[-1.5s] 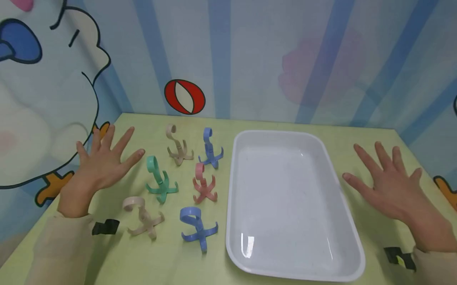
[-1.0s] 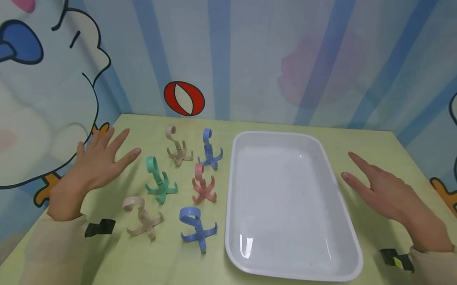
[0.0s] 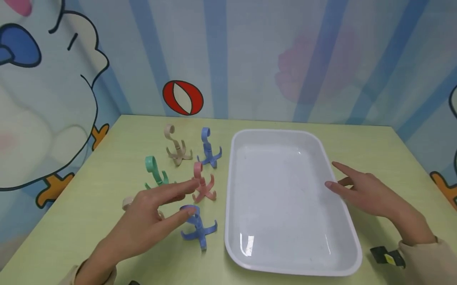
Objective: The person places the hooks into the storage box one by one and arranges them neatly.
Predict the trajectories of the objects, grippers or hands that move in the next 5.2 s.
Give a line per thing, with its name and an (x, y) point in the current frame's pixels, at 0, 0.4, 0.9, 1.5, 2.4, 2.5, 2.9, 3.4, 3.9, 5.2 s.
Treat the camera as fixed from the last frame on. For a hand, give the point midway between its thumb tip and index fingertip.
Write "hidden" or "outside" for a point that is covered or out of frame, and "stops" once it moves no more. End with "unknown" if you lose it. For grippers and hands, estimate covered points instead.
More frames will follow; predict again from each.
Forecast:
blue plastic four-prong hook: (199, 225) (199, 225) (199, 226) (199, 224) (197, 215) (198, 212) (209, 201) (226, 190) (247, 175) (275, 147)
left hand: (201, 192) (204, 201) (203, 204) (202, 199) (197, 189) (197, 186) (208, 176) (225, 165) (248, 151) (277, 126)

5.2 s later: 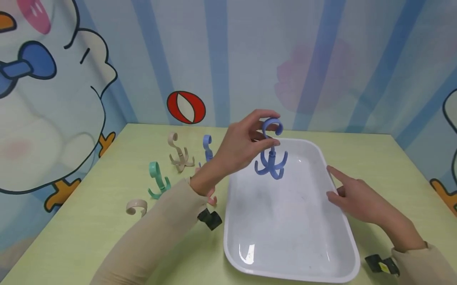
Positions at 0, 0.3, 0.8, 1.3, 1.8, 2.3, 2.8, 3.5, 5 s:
blue plastic four-prong hook: (272, 152) (275, 148) (283, 141) (285, 140) (288, 139) (289, 142) (293, 145) (298, 152) (296, 157)
left hand: (275, 132) (278, 128) (285, 123) (288, 122) (291, 122) (292, 125) (296, 128) (304, 135) (299, 138)

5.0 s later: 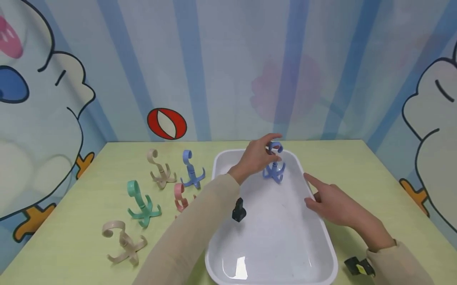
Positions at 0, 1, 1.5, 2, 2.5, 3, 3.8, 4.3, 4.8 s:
beige plastic four-prong hook: (125, 241) (125, 241) (125, 241) (125, 241) (125, 241) (125, 241) (125, 241) (125, 241) (116, 245)
left hand: (277, 146) (260, 146) (252, 154) (236, 165) (211, 175) (184, 185) (152, 199) (139, 210) (138, 218)

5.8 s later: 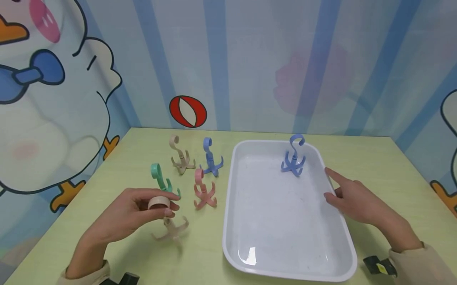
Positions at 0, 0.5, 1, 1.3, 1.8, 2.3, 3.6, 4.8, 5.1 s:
beige plastic four-prong hook: (168, 222) (185, 216) (200, 208) (208, 202) (222, 195) (234, 188) (248, 170) (258, 160) (258, 157)
left hand: (179, 200) (192, 194) (206, 185) (215, 180) (225, 173) (238, 167) (254, 153) (266, 145) (266, 142)

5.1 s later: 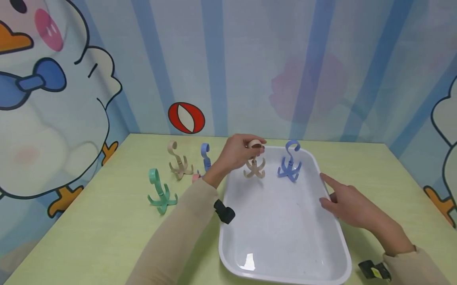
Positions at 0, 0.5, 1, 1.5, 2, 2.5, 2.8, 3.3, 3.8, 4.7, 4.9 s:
left hand: (262, 147) (263, 146) (263, 145) (264, 146) (264, 144) (263, 138) (261, 138) (255, 139) (251, 143) (230, 152) (226, 155)

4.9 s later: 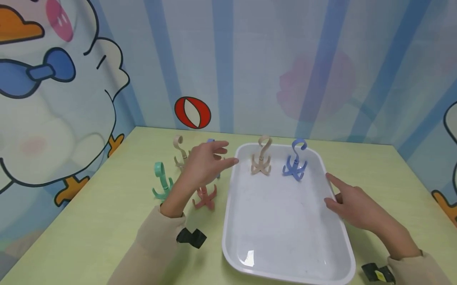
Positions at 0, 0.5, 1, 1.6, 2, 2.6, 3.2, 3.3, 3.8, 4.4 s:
pink plastic four-prong hook: (204, 194) (204, 194) (204, 194) (204, 194) (204, 194) (203, 192) (204, 191) (204, 191) (206, 186) (209, 180)
left hand: (232, 152) (221, 157) (214, 160) (208, 166) (207, 169) (209, 173) (210, 170) (211, 169) (212, 163) (214, 156)

